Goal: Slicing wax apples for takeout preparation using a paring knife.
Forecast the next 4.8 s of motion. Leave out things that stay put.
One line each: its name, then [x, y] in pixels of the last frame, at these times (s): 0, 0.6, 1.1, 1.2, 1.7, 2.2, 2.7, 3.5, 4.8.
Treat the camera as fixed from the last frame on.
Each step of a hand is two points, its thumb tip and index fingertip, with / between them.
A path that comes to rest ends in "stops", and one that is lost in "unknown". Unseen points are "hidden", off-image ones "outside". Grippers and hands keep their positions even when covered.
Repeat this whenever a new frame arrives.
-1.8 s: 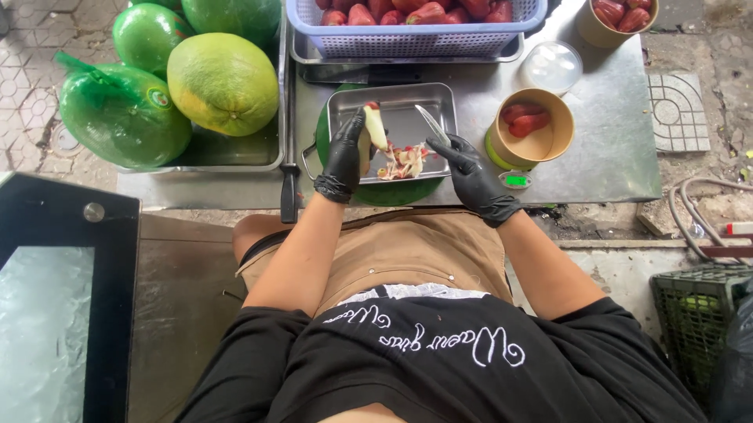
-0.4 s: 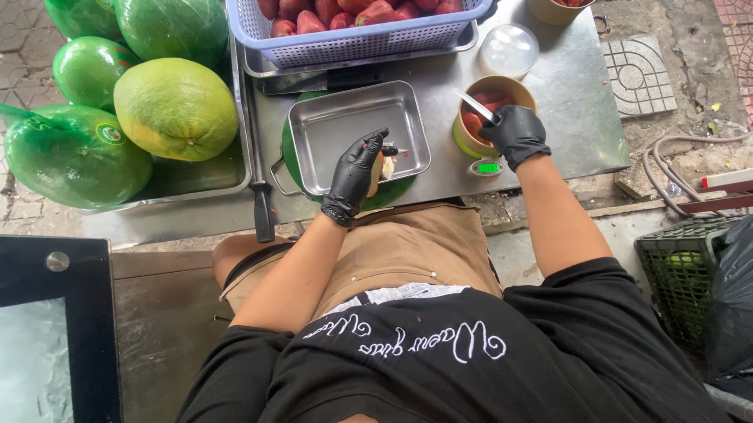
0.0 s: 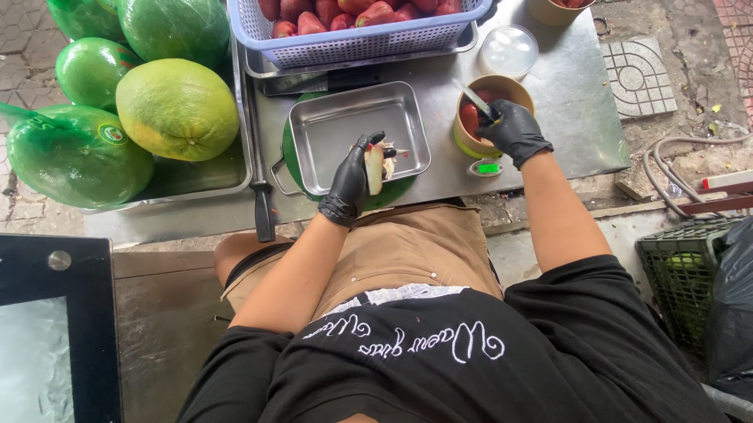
yellow-handled paring knife: [487, 110] [491, 105] [392, 166] [386, 157] [421, 165] [413, 146] [502, 104] [508, 107] [494, 179]
wax apple wedge: [374, 169] [398, 147] [374, 147] [370, 148] [362, 148] [355, 154] [493, 113] [494, 124] [517, 122]
left hand: [366, 137]/[385, 133] [386, 151]/[400, 133] [337, 128]/[375, 109] [330, 131]/[373, 113] [354, 132]/[365, 116] [339, 135]/[355, 131] [363, 139]/[368, 127] [349, 128]/[368, 124] outside
right hand: [478, 125]/[489, 118] [473, 124]/[491, 111] [400, 175]/[387, 139] [395, 169]/[382, 137] [412, 148]/[405, 119] [394, 152]/[399, 133] [485, 120]/[486, 110] [493, 124]/[512, 115] [488, 188]/[493, 158]

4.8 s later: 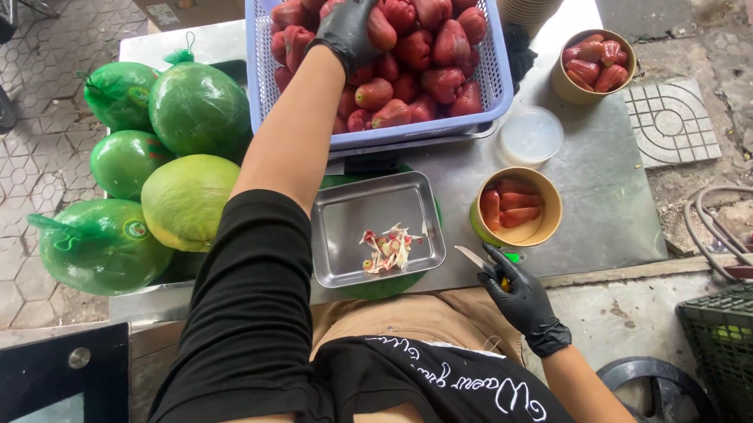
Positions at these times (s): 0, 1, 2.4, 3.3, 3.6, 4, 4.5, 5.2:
yellow-handled paring knife: [489, 269] [437, 255] [398, 252] [376, 296] [373, 302] [370, 306] [382, 299] [390, 288]
red wax apple: [379, 28] [398, 272] [322, 276] [339, 253] [338, 264] [339, 263] [350, 257] [362, 246]
left hand: [385, 42]/[381, 16] [390, 300]/[394, 267] [338, 301]/[309, 253] [303, 259]/[329, 232] [314, 269]/[325, 240] [322, 268]/[325, 242] [329, 258]/[334, 237] [353, 265]/[336, 226]
right hand: [483, 279]/[488, 246] [417, 270]/[407, 226] [399, 239]/[385, 223] [380, 300]/[361, 260] [373, 303]/[358, 261] [371, 308]/[356, 264] [366, 276]/[368, 241] [375, 258]/[368, 241]

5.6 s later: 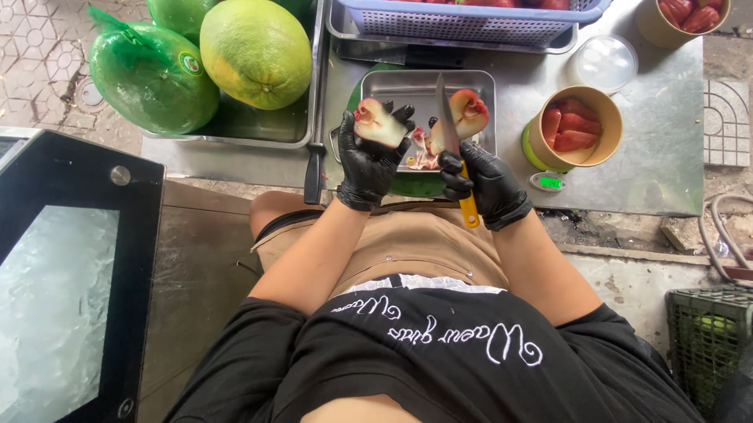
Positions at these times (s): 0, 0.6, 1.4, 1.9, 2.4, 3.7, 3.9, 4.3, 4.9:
yellow-handled paring knife: [454, 150] [441, 159] hidden hidden outside [512, 145] [481, 142] [444, 148] [462, 147]
red wax apple: [381, 123] [386, 125] [557, 138] outside hidden hidden hidden hidden hidden
red wax apple: hidden hidden hidden hidden hidden [468, 62] [444, 113] [413, 136] [397, 142]
left hand: [346, 112]/[384, 103] [344, 112]/[394, 104] [485, 145]/[512, 101] [414, 96]/[434, 96] [446, 46]/[448, 29] [462, 59]/[472, 41] [440, 116]/[444, 86] [409, 146]/[405, 108] [415, 173]/[391, 109]
right hand: [466, 142]/[458, 165] [446, 145]/[437, 147] [534, 162]/[556, 144] outside outside/[748, 162] [513, 150]/[515, 109] [476, 158]/[486, 109] [440, 167]/[447, 132] [460, 161]/[457, 140]

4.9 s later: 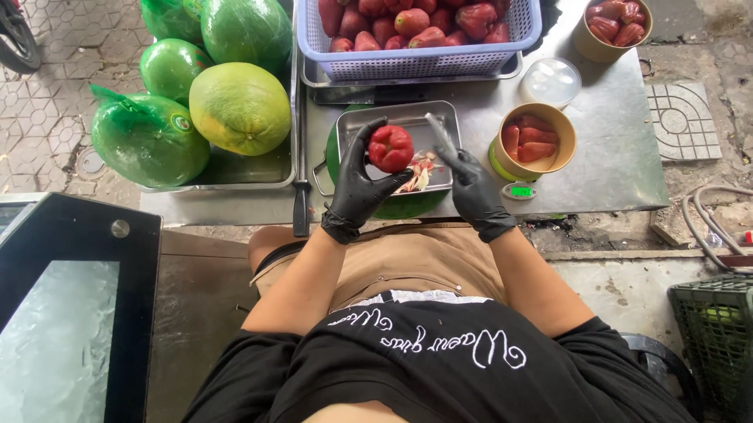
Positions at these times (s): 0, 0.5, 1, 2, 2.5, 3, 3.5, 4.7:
yellow-handled paring knife: [451, 148] [432, 193] [437, 182] [444, 163] [415, 189] [405, 190] [415, 206] [398, 176]
red wax apple: [391, 148] [397, 159] [401, 157] [373, 160] [353, 137] [370, 152] [390, 154] [374, 156]
left hand: [410, 174]/[383, 119] [402, 186]/[404, 128] [421, 168]/[418, 148] [361, 141]/[383, 146] [326, 112]/[360, 104] [347, 120]/[381, 116] [373, 133]/[394, 116] [364, 143]/[391, 139]
right hand: [450, 162]/[445, 142] [436, 194]/[421, 162] [432, 183]/[432, 153] [445, 145]/[437, 154] [420, 181]/[399, 158] [404, 190]/[397, 152] [403, 174]/[411, 134] [408, 189]/[399, 155]

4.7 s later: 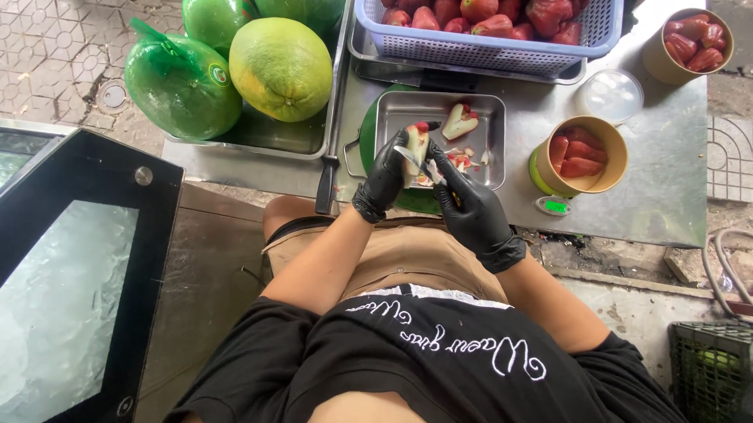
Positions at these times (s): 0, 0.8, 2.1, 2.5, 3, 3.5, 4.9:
yellow-handled paring knife: [433, 174] [463, 178] [472, 199] [480, 209] [589, 167] [442, 183] [459, 180]
red wax apple: [414, 150] [414, 158] [425, 159] [446, 170] [566, 175] [577, 182] [577, 182]
wax apple wedge: hidden hidden hidden [438, 169] [428, 151] [431, 147] [434, 163]
left hand: [400, 135]/[427, 135] [407, 139]/[428, 137] [434, 175]/[427, 125] [445, 191]/[446, 129] [402, 134]/[411, 126] [413, 132]/[432, 119] [419, 150]/[420, 132]
right hand: [441, 189]/[439, 152] [463, 162]/[463, 133] [460, 168]/[458, 140] [459, 171]/[460, 152] [570, 176]/[584, 168] [448, 193]/[449, 156] [436, 178]/[448, 156]

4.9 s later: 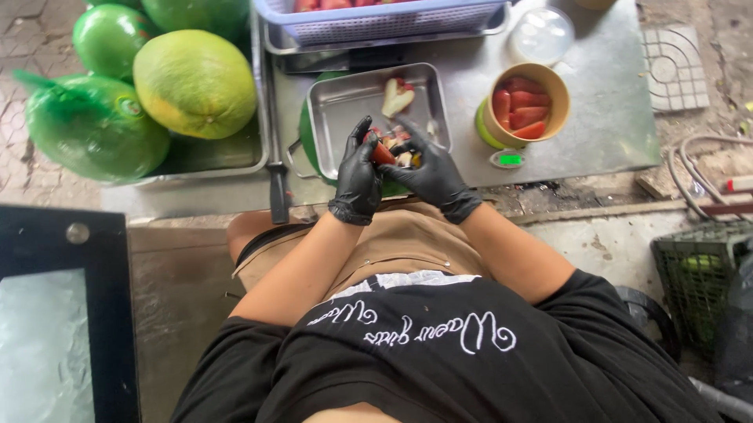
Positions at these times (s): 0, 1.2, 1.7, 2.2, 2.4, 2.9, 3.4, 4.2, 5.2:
yellow-handled paring knife: [415, 159] [548, 99] [448, 177] [431, 165] [417, 160] [414, 170] [419, 168] [404, 124] [377, 133]
wax apple wedge: [379, 150] hidden [546, 114] stops
cut wax apple piece: [398, 96] [398, 96] [407, 105] [393, 101] [386, 106] [383, 117] [370, 124] [332, 116] [341, 127]
left hand: [370, 137]/[368, 118] [371, 109]/[371, 96] [416, 116]/[403, 91] [395, 94]/[391, 68] [371, 83]/[380, 65] [365, 98]/[382, 84] [365, 103]/[381, 87] [308, 101]/[351, 89] [345, 107]/[363, 87]
right hand: [392, 162]/[399, 136] [530, 108]/[551, 75] [436, 147]/[426, 155] [430, 151]/[418, 120] [417, 154]/[407, 119] [404, 144]/[410, 115] [404, 134]/[411, 94] [411, 106]/[403, 120] [380, 141]/[375, 105]

